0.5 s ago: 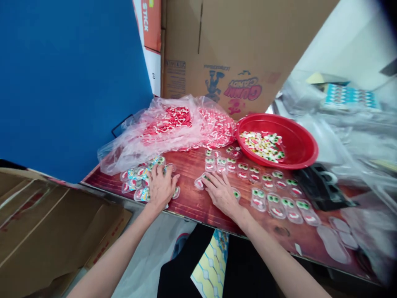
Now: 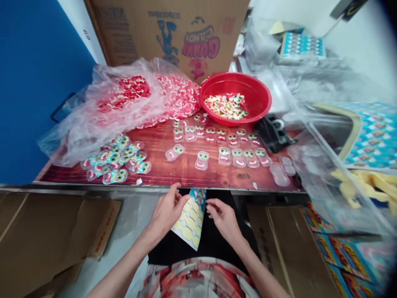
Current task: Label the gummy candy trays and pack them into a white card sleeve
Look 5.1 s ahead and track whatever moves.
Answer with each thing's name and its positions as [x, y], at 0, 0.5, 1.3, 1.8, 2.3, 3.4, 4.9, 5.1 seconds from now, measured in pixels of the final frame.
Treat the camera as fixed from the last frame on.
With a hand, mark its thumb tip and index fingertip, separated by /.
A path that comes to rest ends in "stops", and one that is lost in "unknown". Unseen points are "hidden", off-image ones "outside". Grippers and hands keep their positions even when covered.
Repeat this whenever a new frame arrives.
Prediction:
yellow label backing sheet: [190, 219] [195, 223] [201, 232] [204, 233] [199, 224] [201, 246] stops
clear gummy face tray: [175, 152] [175, 152] [175, 152] [175, 152] [175, 152] [196, 183] [190, 185] [192, 187]
blue candy-shaped label: hidden hidden hidden hidden [222, 204] [192, 185] stops
left hand: [187, 193]/[183, 186] [200, 199]/[197, 199] [209, 208]/[209, 209] [211, 209]/[210, 209] [193, 206]/[192, 207] [198, 189]/[194, 184] unknown
right hand: [208, 204]/[204, 202] [200, 198]/[195, 194] [210, 202]/[204, 206] [212, 203]/[208, 208] [234, 201]/[233, 202] [205, 193]/[206, 186] [211, 193]/[212, 191] [205, 193]/[206, 196]

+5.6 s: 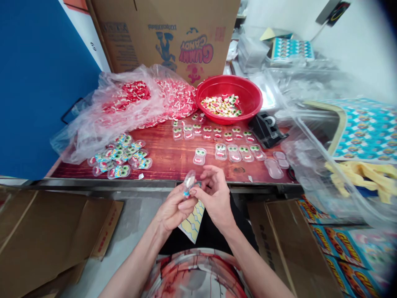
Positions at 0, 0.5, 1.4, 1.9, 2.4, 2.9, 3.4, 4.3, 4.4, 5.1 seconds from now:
yellow label backing sheet: [193, 221] [193, 221] [193, 221] [189, 210] [192, 211] [194, 219] [195, 221] [192, 216] stops
clear gummy face tray: [189, 184] [185, 183] [174, 176] [141, 151] [162, 157] stops
clear gummy face tray: [200, 156] [200, 156] [200, 156] [200, 156] [200, 156] [200, 156] [200, 156] [200, 156] [201, 155] [203, 170]
blue candy-shaped label: [187, 193] [184, 189] [178, 177] [140, 156] [162, 157] stops
blue candy-shaped label: hidden hidden hidden hidden hidden hidden hidden [246, 186] [230, 182] [203, 171]
left hand: [195, 192]/[197, 184] [182, 182]/[189, 177] [175, 178]/[180, 183] [144, 156]/[144, 151] [184, 188]/[183, 187] [198, 195]/[201, 196] [199, 200]/[203, 202] [193, 171]/[189, 171] [198, 161]/[192, 160] [209, 176]/[206, 170]
right hand: [190, 189]/[202, 169] [186, 185]/[194, 182] [180, 182]/[176, 179] [204, 193]/[200, 192] [199, 195]/[195, 188] [200, 191]/[196, 187] [203, 193]/[199, 197] [256, 183]/[252, 183] [253, 178]/[245, 182] [211, 175]/[212, 167]

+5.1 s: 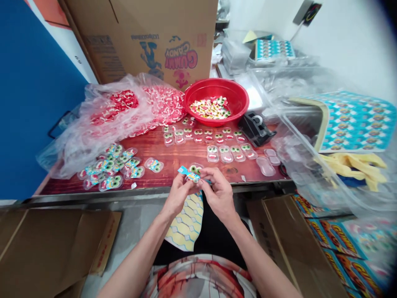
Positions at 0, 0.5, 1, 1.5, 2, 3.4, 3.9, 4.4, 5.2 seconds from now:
yellow label backing sheet: [185, 222] [185, 222] [185, 222] [185, 222] [185, 222] [185, 222] [182, 219] [183, 219] [189, 238]
clear gummy face tray: [195, 175] [191, 179] [190, 180] [182, 177] [180, 188] [170, 182] [122, 146] [144, 138] [144, 138]
blue candy-shaped label: [193, 176] [190, 177] [190, 178] [183, 179] [180, 197] [175, 183] [157, 158] [144, 138] [144, 138]
left hand: [200, 180]/[198, 174] [192, 183]/[190, 181] [188, 176]/[190, 178] [179, 174]/[180, 182] [186, 192]/[185, 185] [168, 182]/[174, 184] [123, 154]/[122, 148] [183, 198]/[182, 197] [198, 205]/[201, 208]
right hand: [201, 180]/[201, 172] [199, 183]/[193, 177] [197, 182]/[193, 175] [194, 184]/[196, 185] [179, 193]/[190, 178] [171, 191]/[166, 191] [197, 204]/[194, 201] [192, 211]/[189, 203] [198, 205]/[194, 204]

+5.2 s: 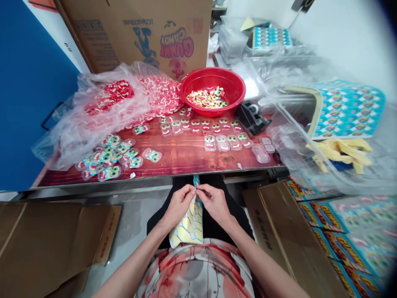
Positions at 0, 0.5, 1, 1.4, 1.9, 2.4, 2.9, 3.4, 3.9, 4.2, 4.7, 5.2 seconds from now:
yellow label backing sheet: [189, 219] [188, 219] [188, 219] [187, 220] [187, 221] [186, 221] [185, 220] [171, 209] [174, 211] stops
clear gummy face tray: [166, 129] [166, 129] [166, 129] [166, 129] [166, 129] [166, 129] [166, 129] [166, 129] [166, 129] [163, 132] [188, 168] [186, 168]
blue candy-shaped label: hidden hidden hidden hidden hidden hidden [197, 194] [228, 167] [195, 153] [194, 156] [183, 169] [183, 167]
left hand: [196, 191]/[199, 194] [196, 192]/[199, 196] [196, 192]/[198, 197] [196, 193]/[198, 197] [196, 193]/[198, 197] [194, 193]/[196, 196] [187, 193]/[188, 197] [167, 176]/[168, 179] [168, 133]/[162, 131] [166, 137]/[162, 134] [188, 171]/[185, 167] [186, 169]/[184, 165]
right hand: [197, 191]/[193, 191] [196, 190]/[192, 193] [196, 190]/[192, 194] [196, 190]/[193, 193] [195, 190]/[192, 195] [196, 189]/[196, 192] [198, 186]/[199, 190] [245, 166]/[244, 163] [209, 165]/[203, 162] [205, 165]/[201, 165] [191, 171]/[192, 171] [193, 172]/[192, 172]

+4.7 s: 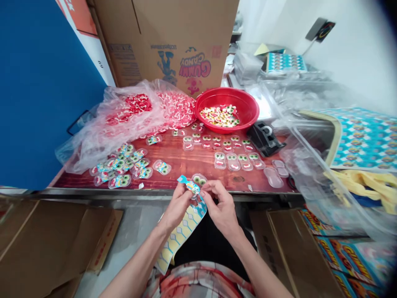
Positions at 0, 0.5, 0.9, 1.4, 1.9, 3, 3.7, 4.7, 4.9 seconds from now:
clear gummy face tray: [197, 186] [197, 187] [194, 187] [194, 190] [191, 190] [182, 186] [150, 155] [154, 151] [154, 151]
clear gummy face tray: [178, 132] [178, 132] [178, 132] [178, 132] [178, 132] [178, 132] [178, 132] [183, 152] [183, 155]
clear gummy face tray: [188, 142] [188, 142] [188, 142] [188, 142] [188, 142] [188, 142] [188, 142] [194, 162] [202, 169]
clear gummy face tray: [220, 161] [220, 161] [220, 161] [220, 161] [220, 161] [220, 161] [220, 161] [222, 165] [222, 168]
blue candy-shaped label: [193, 187] [194, 186] [193, 186] [191, 191] [193, 192] [183, 188] [149, 158] [154, 151] [154, 151]
left hand: [197, 190]/[195, 185] [197, 188]/[194, 182] [193, 183]/[191, 183] [195, 194]/[196, 193] [181, 189]/[195, 187] [177, 186]/[182, 195] [152, 161]/[153, 158] [180, 151]/[184, 153] [185, 158]/[189, 157]
right hand: [202, 191]/[203, 191] [203, 192]/[203, 192] [202, 191]/[202, 191] [192, 196]/[198, 176] [188, 194]/[188, 191] [184, 193]/[179, 199] [192, 184]/[190, 185] [190, 154]/[192, 142] [198, 163]/[198, 150]

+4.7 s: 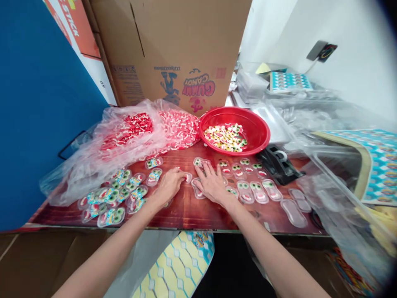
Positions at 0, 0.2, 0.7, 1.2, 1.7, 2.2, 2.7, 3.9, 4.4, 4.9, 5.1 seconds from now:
yellow label backing sheet: [180, 265] [180, 265] [177, 279] [184, 292] outside outside [177, 281] [183, 282] stops
clear gummy face tray: [198, 188] [208, 198] [213, 206] stops
clear gummy face tray: [231, 193] [232, 197] [234, 211] stops
blue candy-shaped label: hidden hidden hidden hidden hidden hidden [258, 251] [257, 284] [253, 265] [249, 245] [237, 235]
left hand: [183, 177]/[187, 178] [189, 186]/[194, 184] [183, 247]/[183, 236] [207, 257]/[209, 254] [213, 264]/[216, 263] [214, 265]/[214, 263] [188, 245]/[191, 241] [173, 175]/[174, 169] [159, 151]/[160, 150] [173, 166]/[169, 167] [182, 178]/[178, 174]
right hand: [195, 180]/[196, 165] [204, 191]/[204, 175] [204, 251]/[197, 244] [211, 255]/[205, 247] [214, 259]/[207, 260] [215, 258]/[210, 260] [280, 263]/[279, 256] [267, 279]/[258, 271] unknown

